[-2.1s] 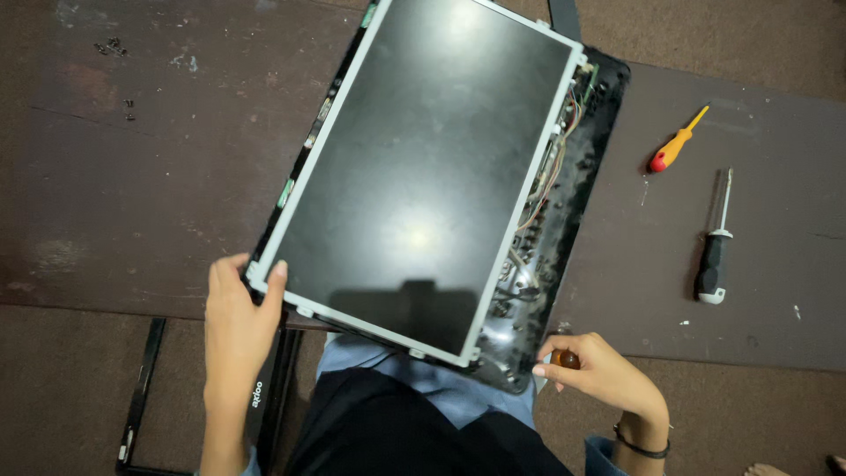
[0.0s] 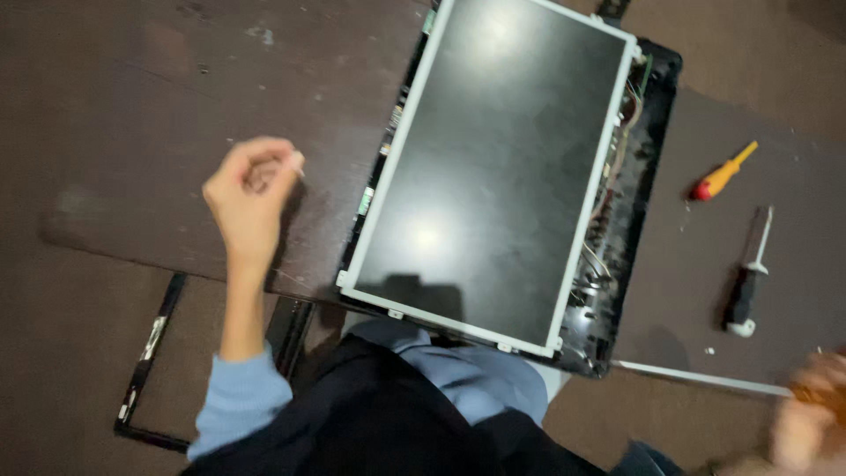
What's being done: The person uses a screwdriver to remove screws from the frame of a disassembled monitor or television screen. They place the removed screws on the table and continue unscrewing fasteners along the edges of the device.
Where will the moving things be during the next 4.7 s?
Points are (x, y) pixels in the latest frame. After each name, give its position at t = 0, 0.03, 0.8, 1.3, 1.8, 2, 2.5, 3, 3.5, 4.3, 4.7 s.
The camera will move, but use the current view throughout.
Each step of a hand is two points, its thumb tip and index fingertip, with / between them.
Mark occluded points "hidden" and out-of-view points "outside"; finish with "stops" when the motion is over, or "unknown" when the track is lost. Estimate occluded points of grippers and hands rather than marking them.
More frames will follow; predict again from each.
long screwdriver with amber handle: (770, 385) (773, 386) outside outside outside (744, 467) (732, 440) (681, 415) (657, 400) (644, 401) (626, 413)
small dark screw: (300, 173) (318, 193) (553, 415) (551, 428) (548, 395) (547, 383) (545, 356) (521, 366) (515, 364) (514, 365) hidden
left hand: (296, 162)/(289, 153) (314, 180)/(310, 172) (537, 415)/(548, 407) (545, 430)/(565, 412) (546, 391)/(563, 391) (539, 378)/(556, 379) (513, 355)/(522, 329) (472, 352)/(502, 346) (470, 347)/(499, 345) (468, 345)/(500, 345) (571, 423)/(576, 381)

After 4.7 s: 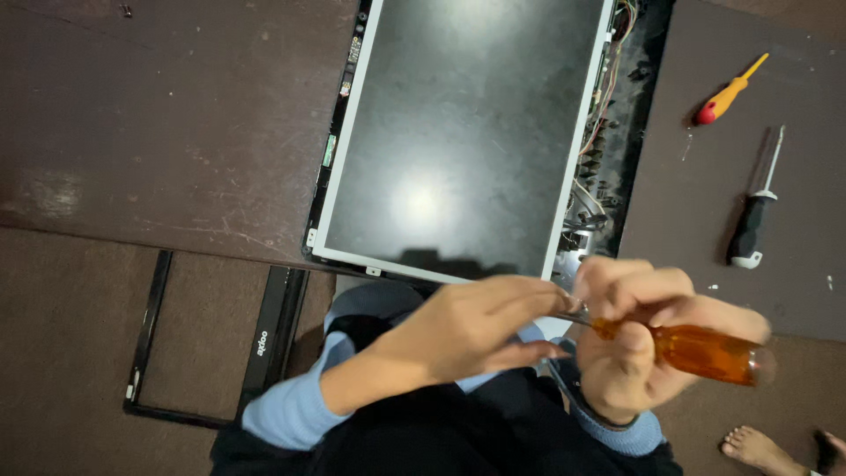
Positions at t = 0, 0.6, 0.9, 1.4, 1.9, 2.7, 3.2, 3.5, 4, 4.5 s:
long screwdriver with amber handle: (611, 328) (613, 350) (613, 357) (627, 374) (592, 321) (636, 373) (644, 365) (603, 334) (601, 338) (606, 322)
left hand: (556, 349)/(560, 304) (570, 354)/(625, 320) (575, 346)/(642, 328) (600, 386)/(648, 355) outside (497, 405)/(519, 414) (600, 370)/(626, 337) (556, 326)/(627, 318) (572, 335)/(619, 299) (581, 344)/(616, 324)
right hand: (637, 320)/(677, 321) (631, 412)/(660, 345) outside/(652, 390) outside/(656, 362) (704, 370)/(675, 331) (632, 402)/(658, 403) (628, 395)/(678, 370) (684, 404)/(651, 343) (648, 385)/(605, 319) (700, 350)/(647, 286)

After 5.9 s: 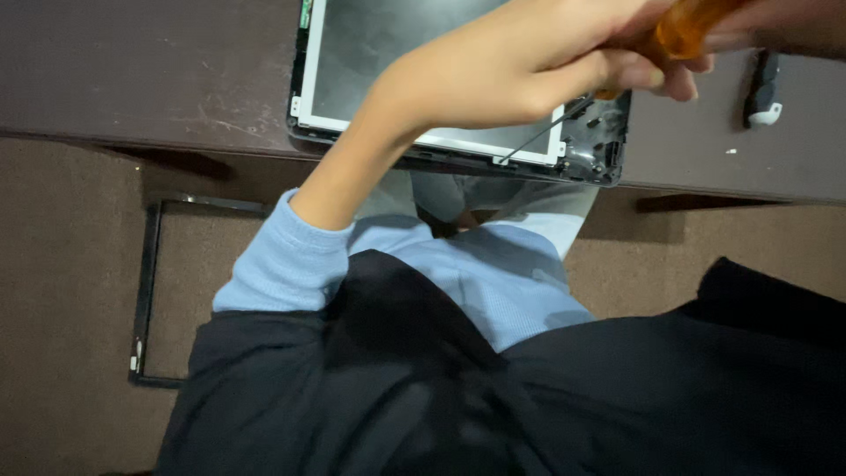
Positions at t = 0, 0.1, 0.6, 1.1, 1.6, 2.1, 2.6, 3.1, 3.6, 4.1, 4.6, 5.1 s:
long screwdriver with amber handle: (634, 66) (651, 64) (645, 108) (615, 91) (618, 120) (620, 120) (606, 118) (600, 126) (614, 110) (648, 116) (640, 141) (730, 98)
left hand: (637, 66)/(708, 50) (641, 75)/(704, 44) (647, 111)/(700, 64) (641, 132)/(678, 36) (640, 160)/(678, 72) (634, 159)/(664, 97) (598, 127)/(624, 81) (586, 121)/(628, 148) outside outside outside outside
right hand: (644, 25)/(724, 33) (647, 42)/(740, 48) (667, 114)/(707, 103) (660, 130)/(737, 61) (662, 140)/(721, 88) (662, 165)/(614, 73) (704, 179)/(654, 87) (699, 197)/(645, 174) (707, 15)/(693, 86) (678, 137)/(692, 76) (714, 161)/(761, 141) (838, 143)/(804, 139)

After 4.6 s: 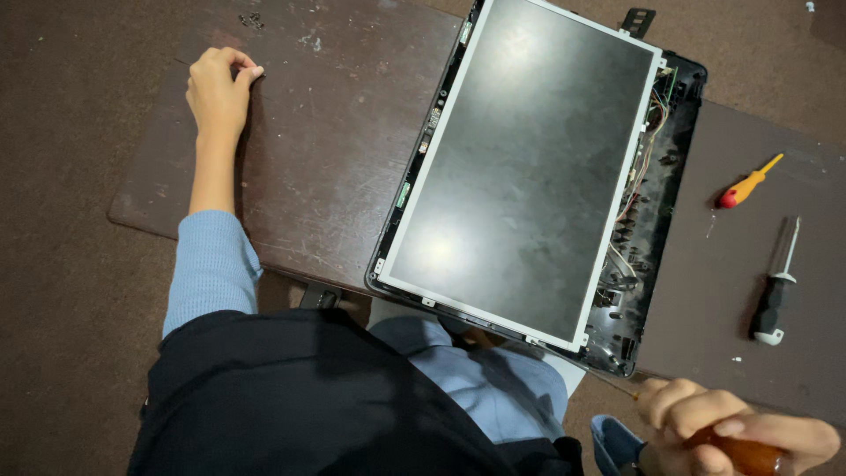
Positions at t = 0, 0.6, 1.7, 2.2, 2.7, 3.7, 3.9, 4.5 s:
long screwdriver with amber handle: (654, 401) (734, 363) hidden hidden (712, 458) (616, 333) (518, 294) (502, 274)
small dark screw: (260, 71) (277, 138) (507, 383) (503, 386) (494, 370) (431, 347) (399, 313) (400, 291)
left hand: (257, 69)/(254, 73) (265, 114)/(261, 111) (515, 392)/(504, 375) (511, 399)/(501, 380) (504, 380)/(489, 365) (361, 254)/(364, 232) (379, 248)/(394, 222) (362, 240)/(387, 219)
right hand: (709, 447)/(747, 441) (814, 444)/(792, 419) unknown

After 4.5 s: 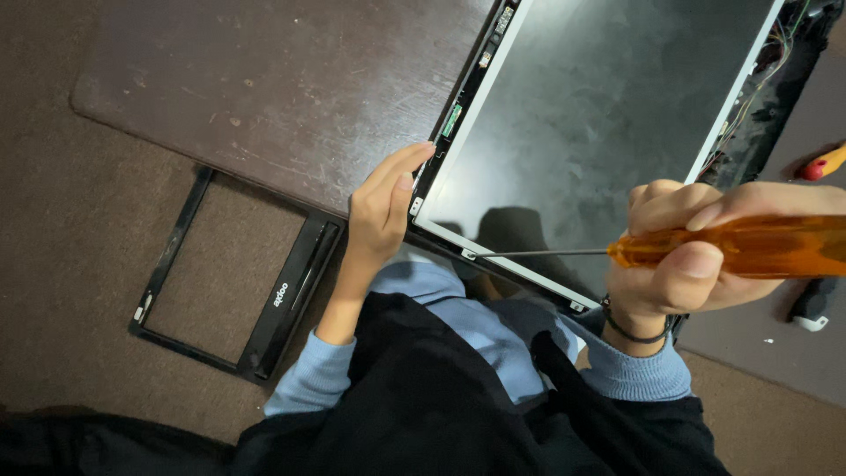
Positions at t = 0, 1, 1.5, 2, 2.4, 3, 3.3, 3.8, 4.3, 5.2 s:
long screwdriver with amber handle: (624, 251) (591, 246) (591, 247) (610, 227) (622, 180) (610, 177) (601, 207) (596, 232) (596, 239) (569, 275)
right hand: (694, 235)/(720, 221) (645, 228)/(698, 202) (646, 234)/(680, 216) (679, 192)/(691, 184) (698, 124)/(691, 120) (681, 121)/(671, 116) (660, 166)/(669, 160) (654, 212)/(671, 191) (653, 218)/(678, 196) (601, 253)/(631, 256)

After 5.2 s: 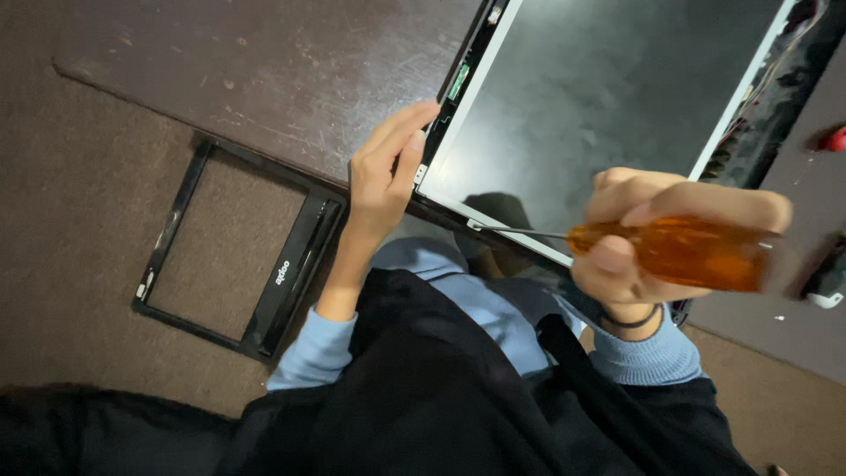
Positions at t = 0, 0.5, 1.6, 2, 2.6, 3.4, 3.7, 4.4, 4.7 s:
long screwdriver with amber handle: (584, 239) (617, 250) (607, 250) (589, 225) (629, 259) (614, 234) (612, 253) (598, 300) (578, 260)
left hand: (416, 136)/(436, 111) (653, 290)/(694, 223) (613, 242)/(579, 255) (570, 275)/(562, 172) (570, 256)/(579, 213) (569, 257)/(601, 227) (617, 290)/(632, 228) (566, 292)/(584, 291) (571, 260)/(580, 246)
right hand: (620, 214)/(653, 218) (627, 317)/(676, 197) (609, 218)/(736, 271) (590, 271)/(679, 231) (603, 280)/(726, 266) (631, 289)/(708, 252) (562, 281)/(787, 285) (618, 383)/(614, 318) (599, 356)/(592, 250)

